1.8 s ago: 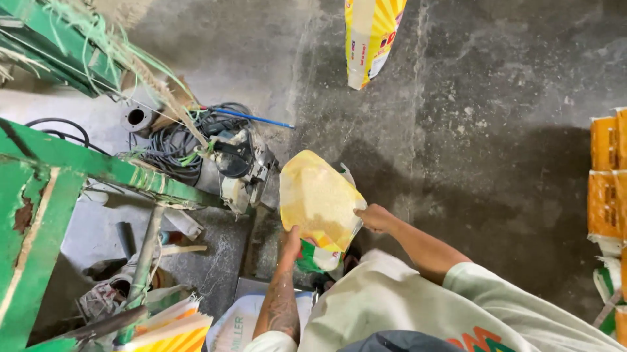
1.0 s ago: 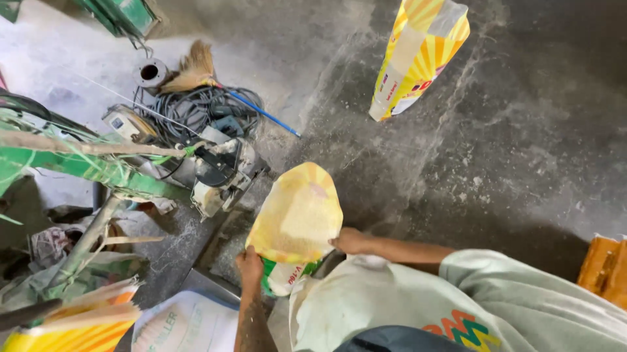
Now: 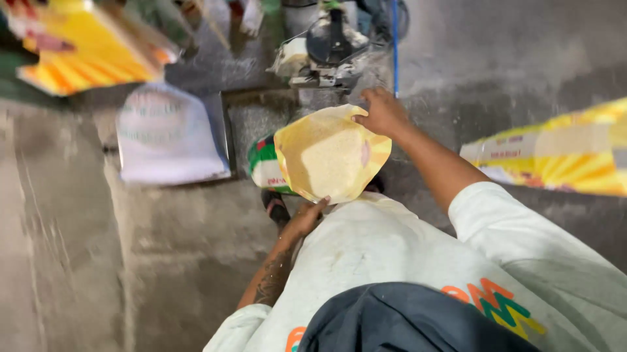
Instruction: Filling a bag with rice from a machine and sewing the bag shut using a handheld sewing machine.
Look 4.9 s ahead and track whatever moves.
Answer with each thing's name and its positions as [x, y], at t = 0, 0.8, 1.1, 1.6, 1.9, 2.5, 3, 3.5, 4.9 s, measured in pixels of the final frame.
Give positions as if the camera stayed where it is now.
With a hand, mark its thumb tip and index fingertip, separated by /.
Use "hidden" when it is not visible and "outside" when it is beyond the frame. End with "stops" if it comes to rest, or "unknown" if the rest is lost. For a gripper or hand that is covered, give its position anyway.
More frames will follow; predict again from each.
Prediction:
left hand: [327, 198]/[326, 210] [292, 225]/[293, 230] [299, 216]/[294, 225] [306, 203]/[304, 205] [300, 209]/[306, 216] [299, 228]/[295, 227] [309, 221]/[300, 213] [302, 227]/[301, 221] [313, 215]/[282, 202]
right hand: [355, 117]/[364, 96] [350, 79]/[350, 77] [346, 84]/[343, 77] [350, 84]/[346, 85] [342, 122]/[336, 121] [320, 191]/[314, 199] [316, 204]/[308, 210] [335, 158]/[329, 157] [363, 95]/[362, 92]

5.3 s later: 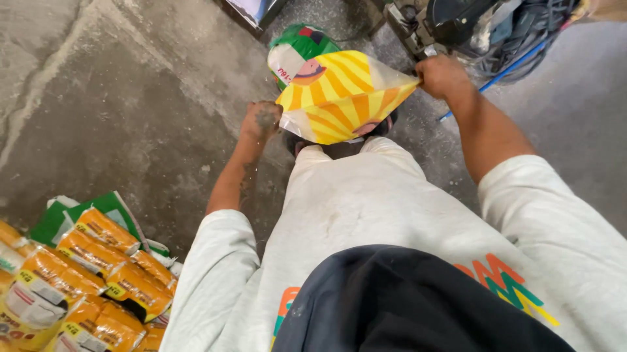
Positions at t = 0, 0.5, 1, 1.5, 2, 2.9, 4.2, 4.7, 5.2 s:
yellow striped rice bag: [341, 97] [329, 96] [338, 103] [328, 106] [345, 90] [339, 105] [324, 94] [321, 93] [330, 90]
left hand: [274, 125]/[275, 123] [285, 111]/[256, 111] [301, 119]/[295, 126] [280, 140]/[269, 134] [312, 127]/[309, 124] [307, 147]/[305, 142] [272, 133]/[271, 137] [264, 137]/[265, 138] [268, 135]/[262, 135]
right hand: [418, 84]/[420, 77] [371, 104]/[381, 71] [399, 71]/[402, 61] [406, 48]/[415, 35] [406, 53]/[414, 42] [390, 88]/[392, 88] [320, 109]/[317, 107] [296, 142]/[282, 137] [313, 128]/[304, 121]

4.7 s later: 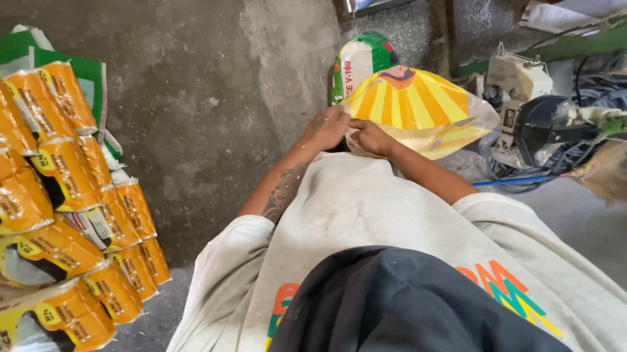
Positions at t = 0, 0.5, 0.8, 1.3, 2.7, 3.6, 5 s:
yellow striped rice bag: [413, 112] [415, 114] [401, 111] [405, 114] [404, 111] [397, 107] [405, 108]
left hand: [344, 117]/[340, 118] [344, 117]/[335, 113] [322, 114]/[313, 113] [333, 111]/[324, 112] [314, 129]/[316, 126] [308, 120]/[310, 121] [330, 117]/[319, 108]
right hand: [357, 138]/[345, 126] [374, 135]/[369, 124] [452, 107]/[453, 105] [475, 131]/[475, 120] [420, 127]/[431, 127] [465, 120]/[466, 100] [482, 115]/[484, 103]

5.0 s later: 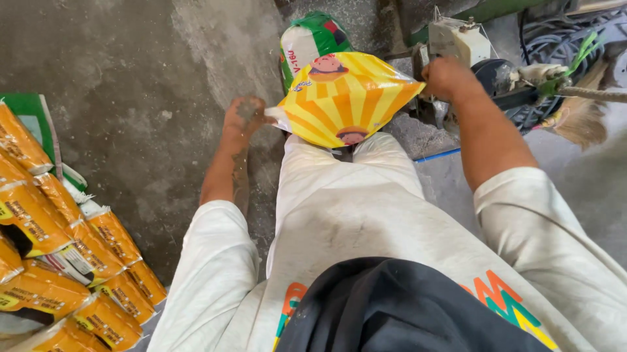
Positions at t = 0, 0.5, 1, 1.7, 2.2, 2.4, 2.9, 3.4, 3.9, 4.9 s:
yellow striped rice bag: [345, 100] [342, 100] [341, 101] [340, 106] [340, 102] [342, 109] [339, 104] [340, 114] [340, 106] [344, 100]
left hand: [273, 120]/[258, 113] [263, 133]/[262, 128] [296, 135]/[281, 109] [274, 124]/[274, 119] [261, 102]/[266, 110] [264, 103]/[267, 117] [273, 90]/[271, 104] [271, 80]/[272, 97] [274, 130]/[271, 126] [278, 129]/[282, 127]
right hand: [423, 94]/[424, 82] [440, 78]/[442, 70] [415, 88]/[418, 82] [416, 96]/[415, 88] [416, 69]/[416, 79] [415, 76]/[416, 86] [401, 58]/[406, 67] [398, 59]/[404, 73] [421, 95]/[409, 92] [429, 91]/[427, 88]

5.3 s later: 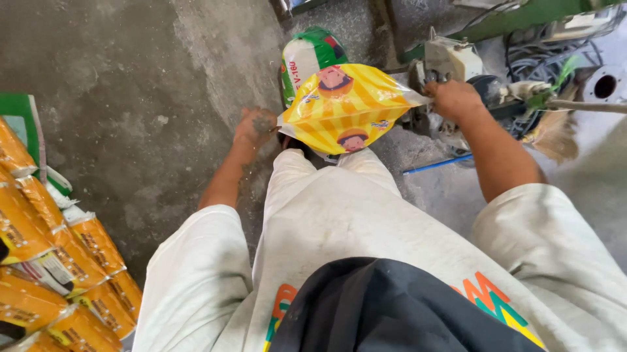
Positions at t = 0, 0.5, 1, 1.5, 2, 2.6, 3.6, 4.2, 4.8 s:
yellow striped rice bag: [347, 109] [350, 116] [340, 112] [337, 116] [341, 116] [322, 119] [294, 132] [285, 137] [310, 141]
handheld bag sewing machine: [463, 83] [463, 106] [485, 118] [466, 121] [443, 122] [384, 127] [312, 147] [284, 158] [254, 137]
left hand: [281, 131]/[272, 123] [333, 133]/[329, 114] [345, 118]/[349, 112] [345, 118]/[347, 115] [310, 130]/[314, 123] [286, 134]/[289, 128] [280, 136]/[284, 128] [264, 143]/[265, 135] [289, 161]/[282, 150]
right hand: [436, 105]/[435, 90] [475, 130]/[479, 113] [523, 144]/[514, 124] [503, 153]/[496, 131] [465, 145]/[461, 126] [407, 149]/[405, 130] [338, 172]/[338, 149] [306, 181]/[312, 162] [246, 116]/[254, 114]

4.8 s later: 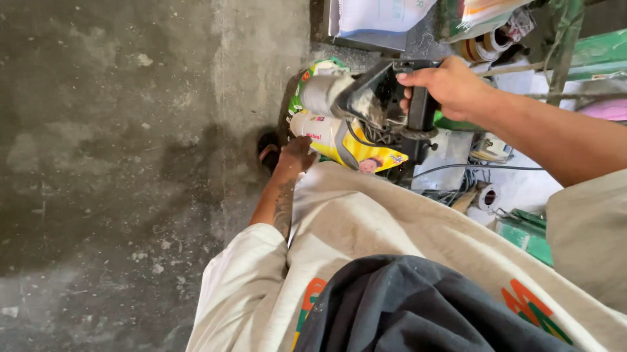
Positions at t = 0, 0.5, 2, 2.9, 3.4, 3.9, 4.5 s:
yellow striped rice bag: [343, 143] [352, 134] [367, 125] [373, 129] [373, 129] [373, 129] [379, 124]
handheld bag sewing machine: [377, 106] [422, 100] [487, 115] [475, 152] [491, 170] [480, 170] [492, 170]
length of white thread: hidden hidden [411, 145] [303, 114] [266, 104] [286, 103] hidden
left hand: [315, 153]/[310, 141] [359, 131]/[359, 123] [398, 145]/[396, 146] [277, 87]/[277, 97] [193, 70]/[201, 86] [343, 116]/[329, 82] [386, 145]/[390, 134]
right hand: [402, 82]/[404, 84] [459, 76]/[456, 82] [542, 103]/[542, 107] [505, 136]/[506, 139] [517, 182]/[515, 179] [502, 207]/[503, 195] [513, 209]/[512, 195]

